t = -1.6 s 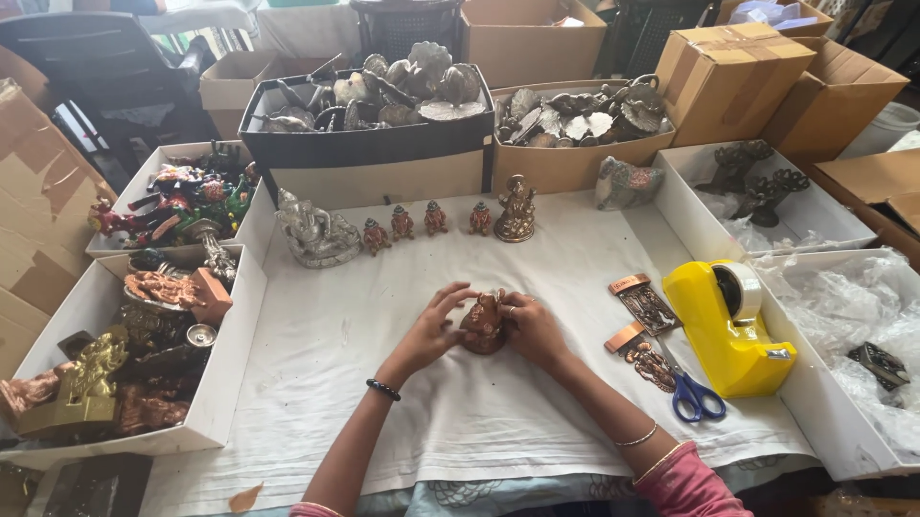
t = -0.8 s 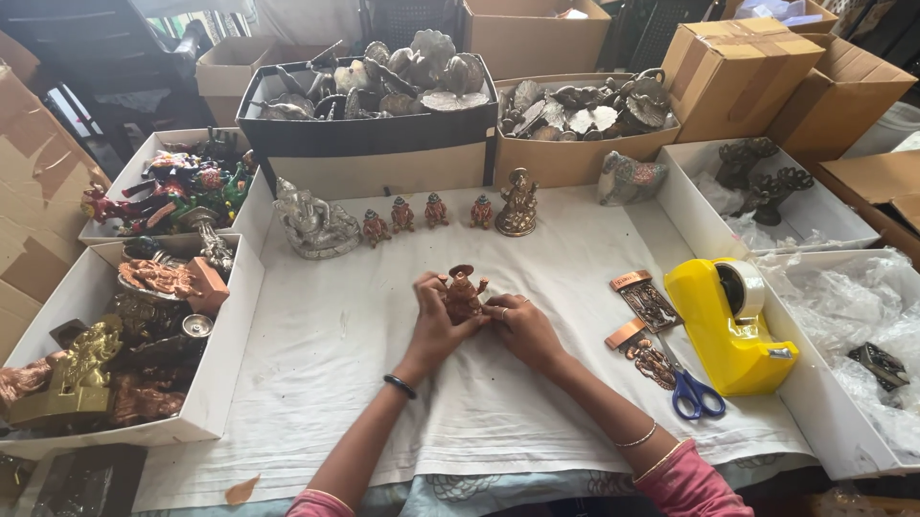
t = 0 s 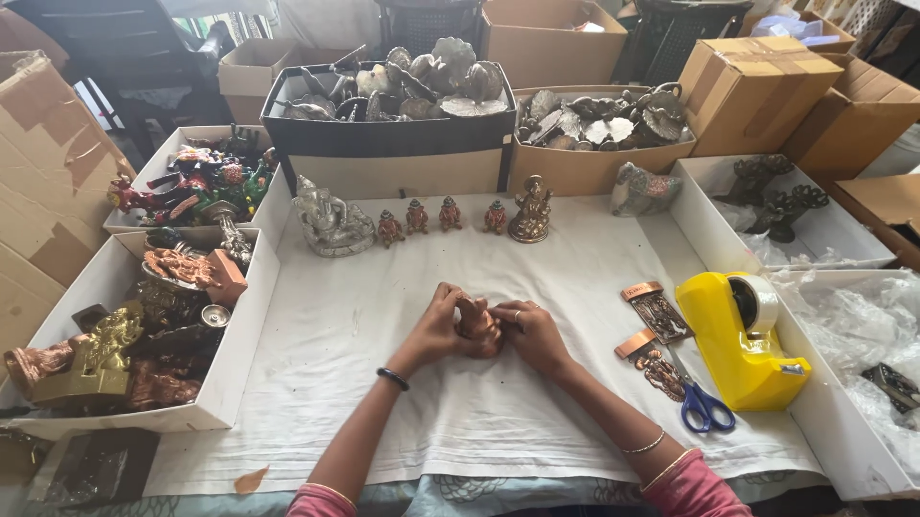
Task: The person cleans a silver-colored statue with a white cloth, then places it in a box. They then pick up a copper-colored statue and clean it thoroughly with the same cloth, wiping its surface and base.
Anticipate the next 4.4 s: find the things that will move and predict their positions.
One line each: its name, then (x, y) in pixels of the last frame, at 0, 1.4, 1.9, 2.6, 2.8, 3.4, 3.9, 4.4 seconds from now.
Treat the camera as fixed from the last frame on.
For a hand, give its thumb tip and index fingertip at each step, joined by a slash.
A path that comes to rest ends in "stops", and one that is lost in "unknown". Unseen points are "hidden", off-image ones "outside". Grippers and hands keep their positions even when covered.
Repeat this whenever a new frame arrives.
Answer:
copper-colored deity statue: (477, 325) (488, 312) (487, 302) (491, 303) (480, 304) (493, 314) (493, 329) (495, 321)
left hand: (486, 347)/(471, 302) (485, 341)/(483, 278) (489, 345)/(475, 291) (494, 347)/(463, 277) (486, 331)/(460, 280) (478, 335)/(480, 290) (484, 336)/(483, 328) (488, 343)/(490, 285)
right hand: (501, 326)/(490, 311) (490, 345)/(490, 312) (491, 340)/(501, 296) (506, 325)/(508, 286) (508, 321)/(500, 296) (511, 327)/(503, 302) (517, 319)/(508, 308) (500, 344)/(497, 320)

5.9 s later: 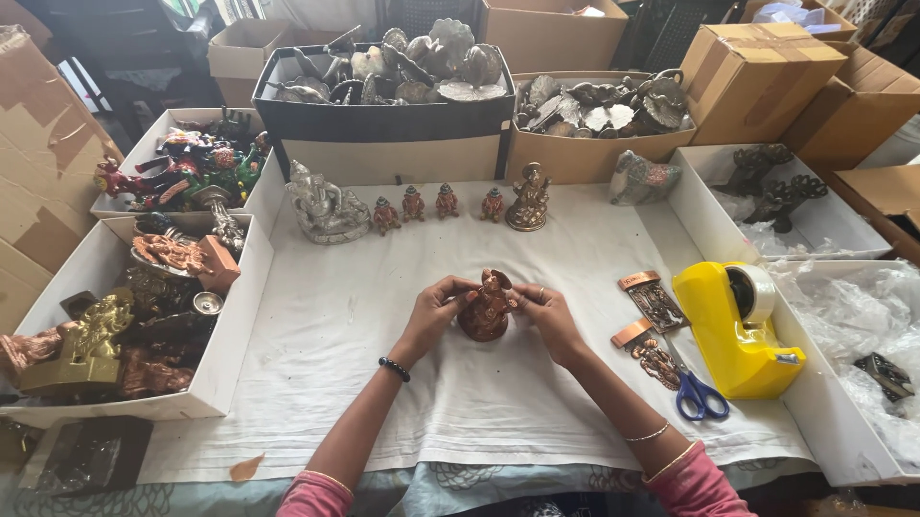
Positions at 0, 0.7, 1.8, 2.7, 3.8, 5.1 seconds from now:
small white wiping cloth: hidden hidden hidden (501, 274) hidden (518, 318)

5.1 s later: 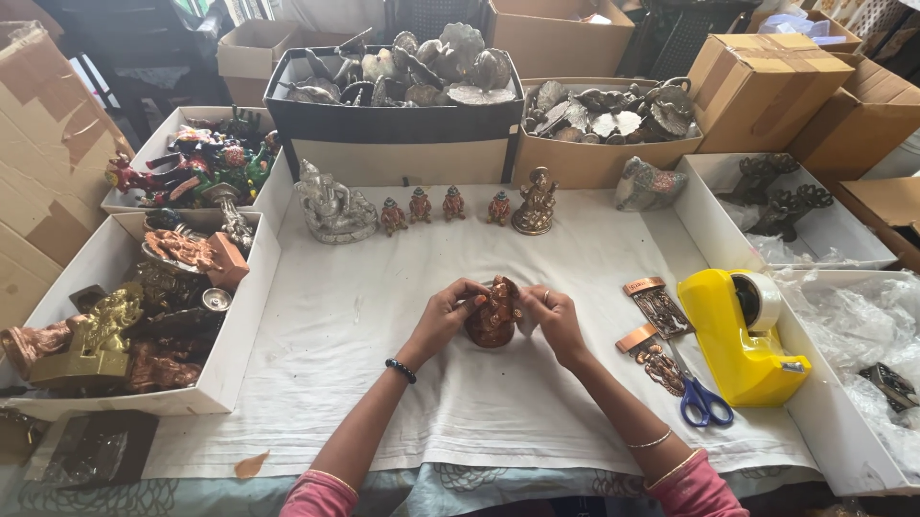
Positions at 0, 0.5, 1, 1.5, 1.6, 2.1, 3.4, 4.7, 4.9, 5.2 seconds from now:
small white wiping cloth: (525, 319) (523, 321) (522, 323) (519, 320) (520, 320) (512, 274) (516, 306) (503, 272) (511, 278) (538, 276)
left hand: (481, 298)/(486, 293) (481, 297)/(487, 292) (481, 297)/(487, 291) (481, 299)/(486, 292) (491, 310)/(486, 284) (507, 352)/(491, 291) (500, 350)/(488, 288) (500, 344)/(480, 281) (505, 343)/(485, 276) (507, 336)/(492, 296)
right hand: (524, 292)/(512, 298) (518, 297)/(510, 297) (517, 294)/(509, 294) (516, 294)/(508, 292) (519, 293)/(511, 293) (524, 288)/(517, 287) (521, 291)/(514, 291) (502, 311)/(507, 272) (512, 305)/(513, 282) (538, 286)/(537, 282)

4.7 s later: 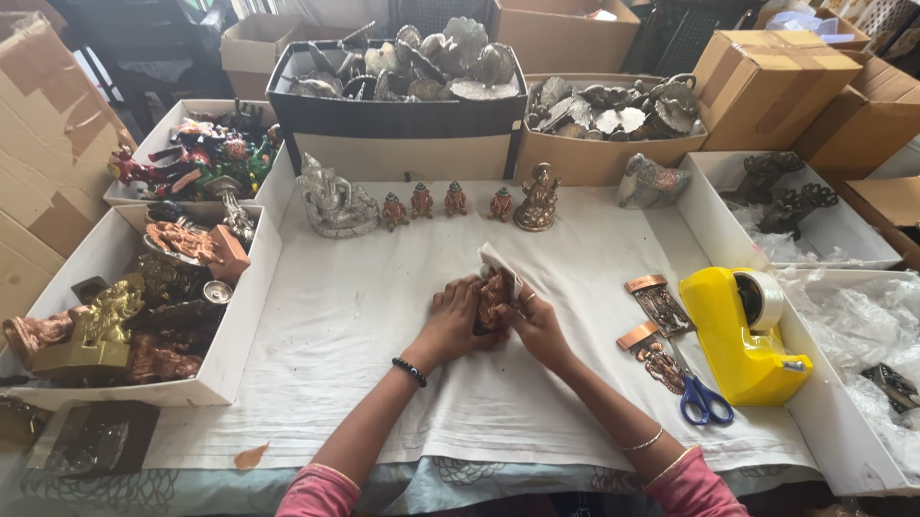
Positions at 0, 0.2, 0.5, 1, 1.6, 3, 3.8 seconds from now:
small white wiping cloth: (503, 269) (511, 274) (538, 273) (562, 275) (504, 286) (510, 298) (510, 303)
left hand: (500, 340)/(480, 277) (504, 340)/(485, 272) (507, 332)/(491, 292) (500, 328)/(501, 296) (461, 277)/(499, 275) (488, 298)/(499, 287) (502, 319)/(482, 269)
right hand: (501, 307)/(507, 268) (512, 301)/(513, 278) (538, 282)/(537, 278) (596, 275)/(582, 260) (508, 316)/(484, 290) (505, 315)/(510, 300) (498, 321)/(506, 301)

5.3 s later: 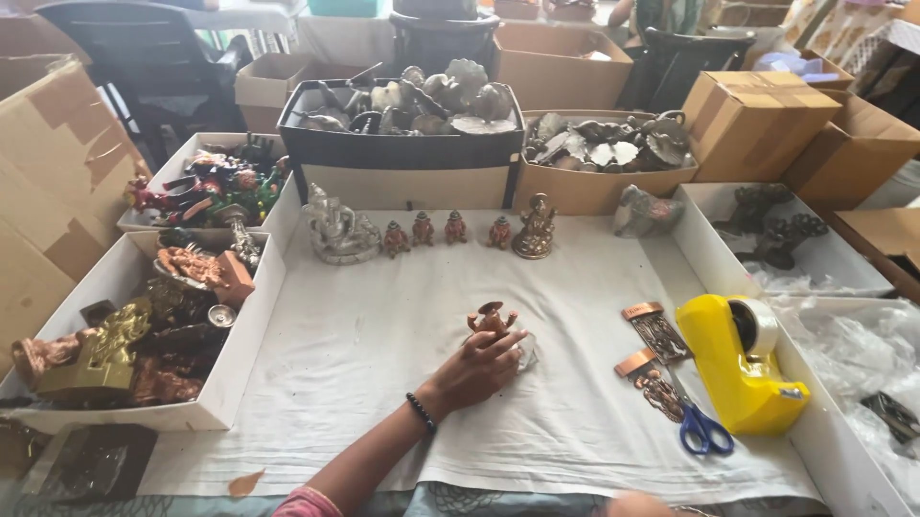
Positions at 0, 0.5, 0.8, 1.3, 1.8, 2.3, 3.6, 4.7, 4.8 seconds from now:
small white wiping cloth: (525, 352) (527, 363) (518, 350) (499, 343) (514, 307) (508, 327) (499, 344) (503, 326) (509, 329)
left hand: (510, 367)/(514, 360) (501, 374)/(500, 372) (500, 361)/(495, 360) (493, 349)/(501, 327) (491, 325)/(497, 308) (454, 314)/(483, 317) (474, 327)/(495, 324) (484, 337)/(494, 325) (483, 338)/(492, 322)

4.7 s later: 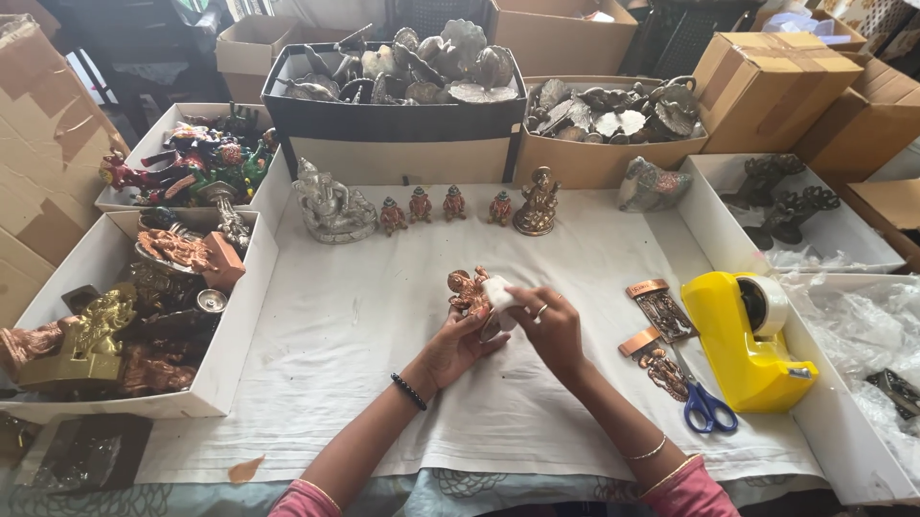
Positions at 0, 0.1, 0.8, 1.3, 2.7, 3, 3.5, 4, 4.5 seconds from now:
small white wiping cloth: (500, 299) (507, 301) hidden hidden (508, 297) (506, 316) (518, 306) (515, 301) (496, 312)
left hand: (481, 311)/(491, 297) (479, 312)/(489, 295) (469, 309)/(481, 276) (465, 312)/(482, 276) (469, 297)/(499, 300) (473, 303)/(492, 297) (474, 302)/(501, 300) (474, 297)/(501, 301) (466, 296)/(484, 292)
right hand: (510, 310)/(509, 288) (513, 306)/(512, 284) (500, 314)/(492, 320) (485, 347)/(486, 350) (516, 312)/(518, 306) (504, 315)/(496, 315) (513, 312)/(523, 300) (519, 311)/(516, 304) (507, 315)/(508, 306)

